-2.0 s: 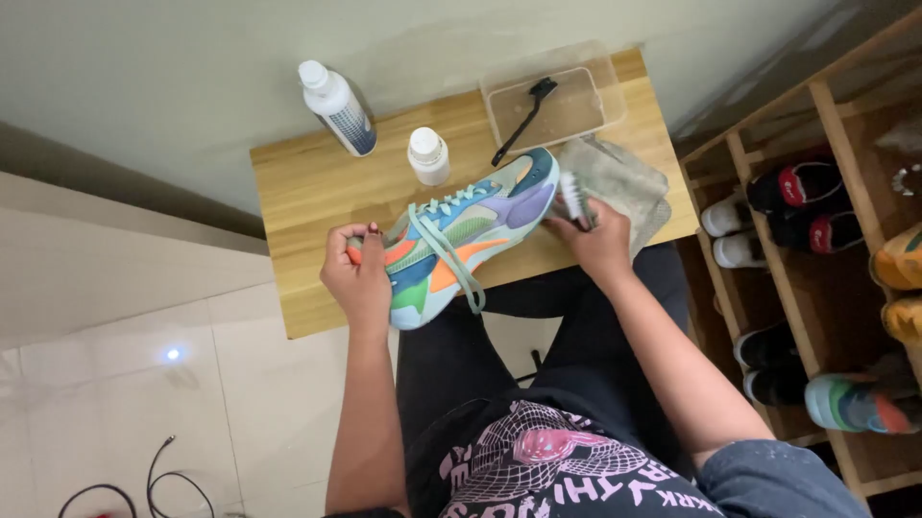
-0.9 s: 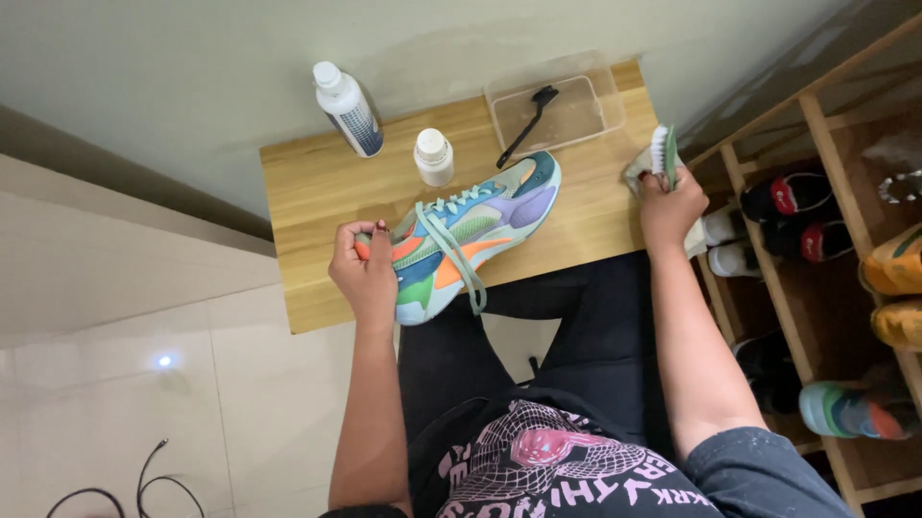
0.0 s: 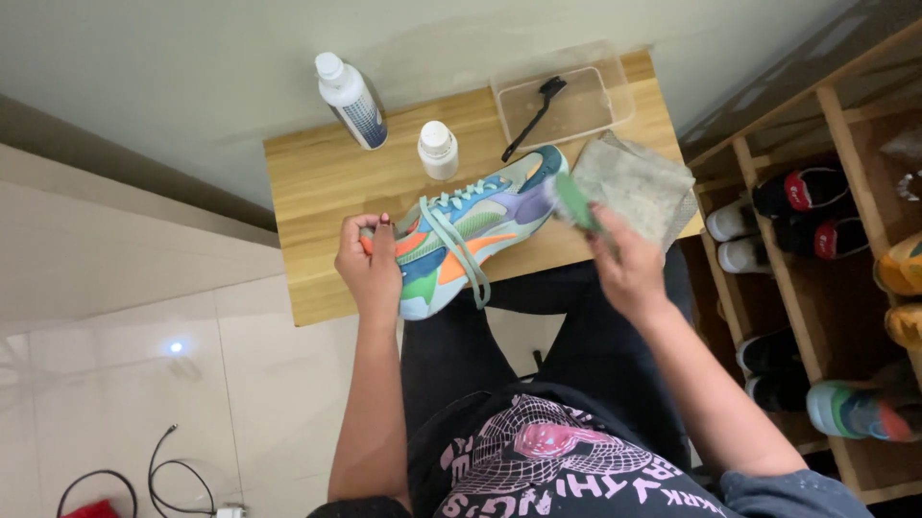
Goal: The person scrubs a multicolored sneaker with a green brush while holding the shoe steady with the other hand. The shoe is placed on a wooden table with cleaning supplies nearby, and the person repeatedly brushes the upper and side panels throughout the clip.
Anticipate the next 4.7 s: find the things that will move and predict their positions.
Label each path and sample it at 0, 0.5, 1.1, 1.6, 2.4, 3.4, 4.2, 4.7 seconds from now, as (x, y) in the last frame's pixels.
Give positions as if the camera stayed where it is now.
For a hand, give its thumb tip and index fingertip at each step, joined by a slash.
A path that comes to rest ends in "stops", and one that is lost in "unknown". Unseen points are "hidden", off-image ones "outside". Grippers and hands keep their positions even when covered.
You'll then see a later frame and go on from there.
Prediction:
green scrub brush: (581, 211) (576, 195) (558, 210) (573, 192) (591, 104) (593, 117) (568, 110) (600, 109)
right hand: (591, 237)/(593, 211) (589, 225)/(580, 206) (571, 235)/(567, 223) (582, 221)/(577, 211) (604, 119)/(598, 113) (608, 128)/(605, 127) (577, 127)/(576, 123) (613, 124)/(610, 123)

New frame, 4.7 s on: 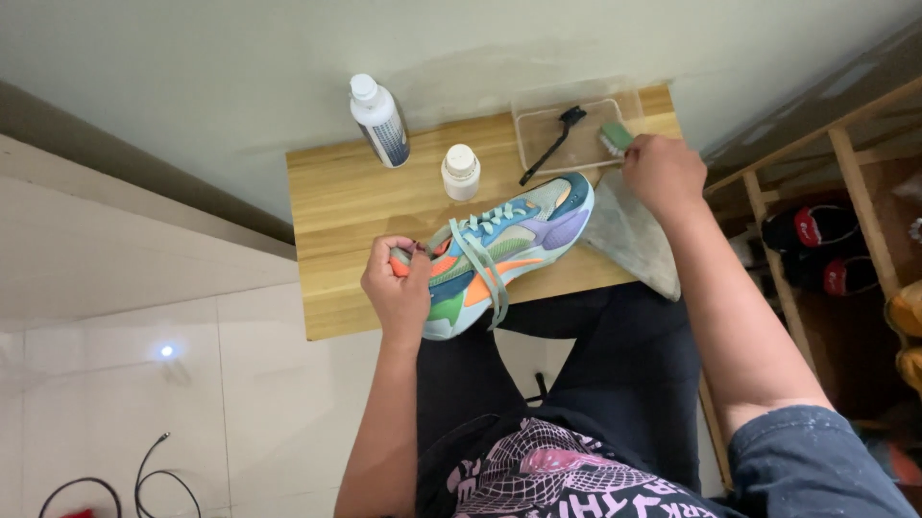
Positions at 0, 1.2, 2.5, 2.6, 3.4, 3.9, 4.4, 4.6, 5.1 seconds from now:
green scrub brush: (621, 141) (633, 143) (564, 253) (601, 219) (604, 226) (566, 234) (550, 244) (587, 215) (595, 206)
right hand: (634, 156)/(630, 155) (645, 174)/(644, 153) (588, 285)/(581, 275) (615, 249)/(602, 238) (614, 257)/(609, 256) (583, 266)/(576, 257) (570, 274)/(566, 267) (602, 249)/(596, 241) (610, 241)/(601, 229)

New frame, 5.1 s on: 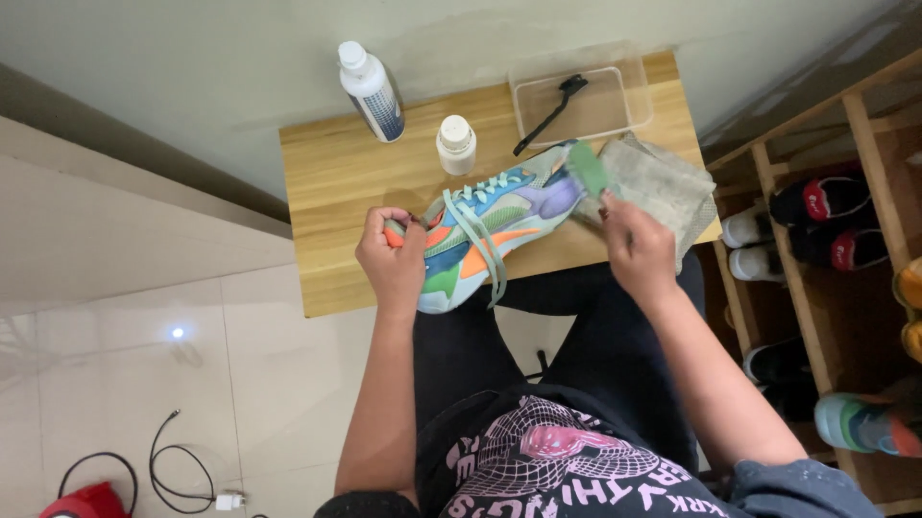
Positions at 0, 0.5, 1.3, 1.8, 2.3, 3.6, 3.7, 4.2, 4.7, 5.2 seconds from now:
green scrub brush: (594, 178) (567, 202) (550, 226) (588, 190) (601, 165) (609, 153) (584, 173) (590, 171) (608, 195) (593, 217)
right hand: (608, 215)/(600, 203) (586, 235)/(575, 227) (567, 250)/(583, 273) (600, 224)/(609, 239) (614, 195)/(617, 208) (623, 182)/(621, 180) (597, 204)/(598, 204) (605, 201)/(608, 214) (623, 229)/(629, 239) (606, 251)/(612, 251)

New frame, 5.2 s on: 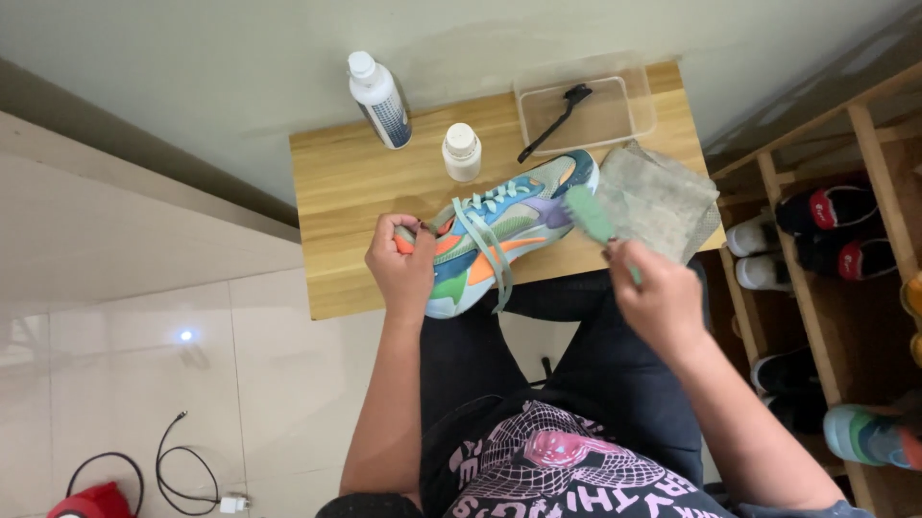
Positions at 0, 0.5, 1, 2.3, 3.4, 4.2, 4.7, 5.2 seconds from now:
green scrub brush: (596, 224) (594, 229) (613, 196) (586, 181) (609, 205) (598, 239) (629, 219) (570, 249)
right hand: (609, 258)/(616, 258) (605, 262)/(608, 268) (622, 230)/(622, 228) (603, 212)/(605, 220) (620, 237)/(618, 233) (607, 276)/(608, 276) (638, 255)/(631, 250) (590, 282)/(582, 278)

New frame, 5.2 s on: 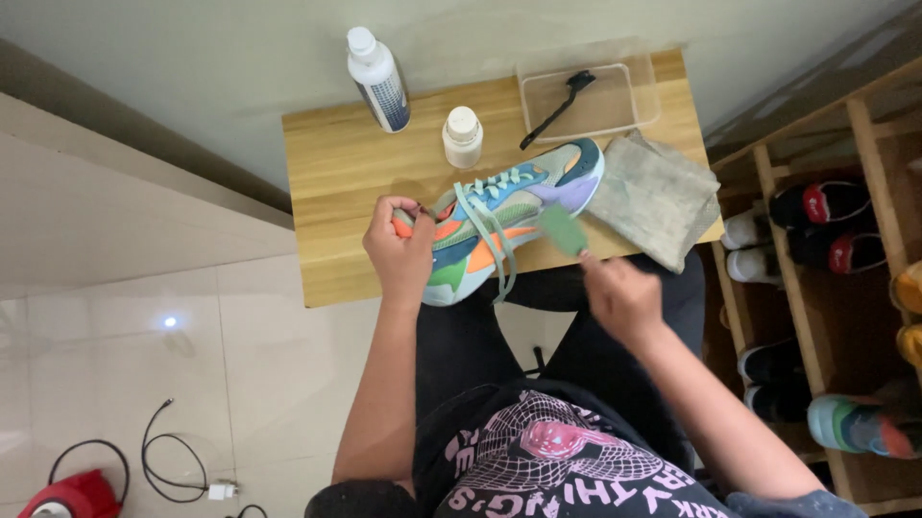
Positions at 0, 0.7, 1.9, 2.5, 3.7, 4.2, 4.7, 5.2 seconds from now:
green scrub brush: (571, 237) (615, 182) (602, 186) (609, 187) (600, 187) (603, 170) (578, 200) (579, 228)
right hand: (589, 272)/(582, 267) (616, 215)/(609, 216) (607, 213)/(617, 243) (616, 218)/(616, 238) (602, 220)/(611, 249) (608, 203)/(607, 206) (589, 224)/(592, 235) (592, 250)/(595, 258)

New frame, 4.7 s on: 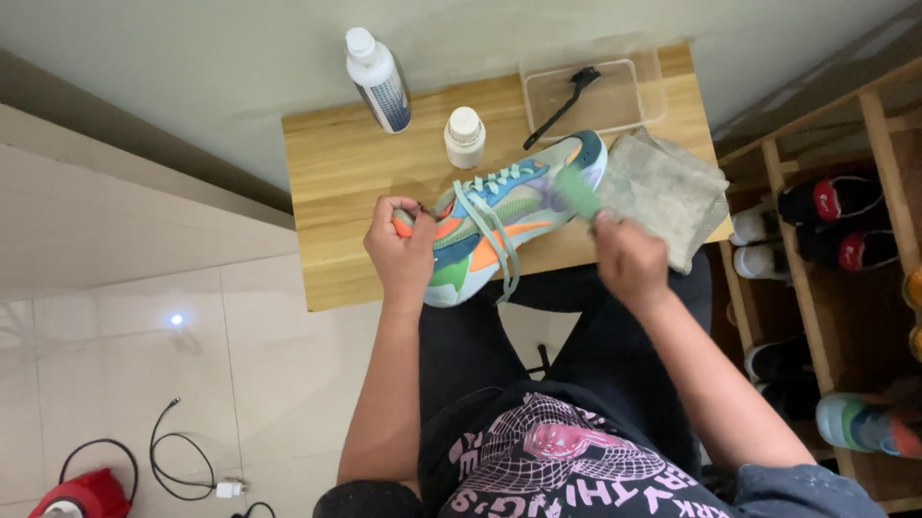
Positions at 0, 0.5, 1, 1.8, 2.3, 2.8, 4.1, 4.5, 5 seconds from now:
green scrub brush: (583, 200) (584, 229) (586, 199) (593, 208) (564, 224) (602, 189) (583, 199) (610, 175) (584, 198)
right hand: (595, 224)/(598, 236) (598, 251)/(600, 259) (595, 228)/(595, 236) (598, 228)/(600, 244) (579, 250)/(579, 248) (604, 221)/(604, 228) (589, 233)/(590, 219) (620, 212)/(620, 196) (598, 230)/(592, 215)

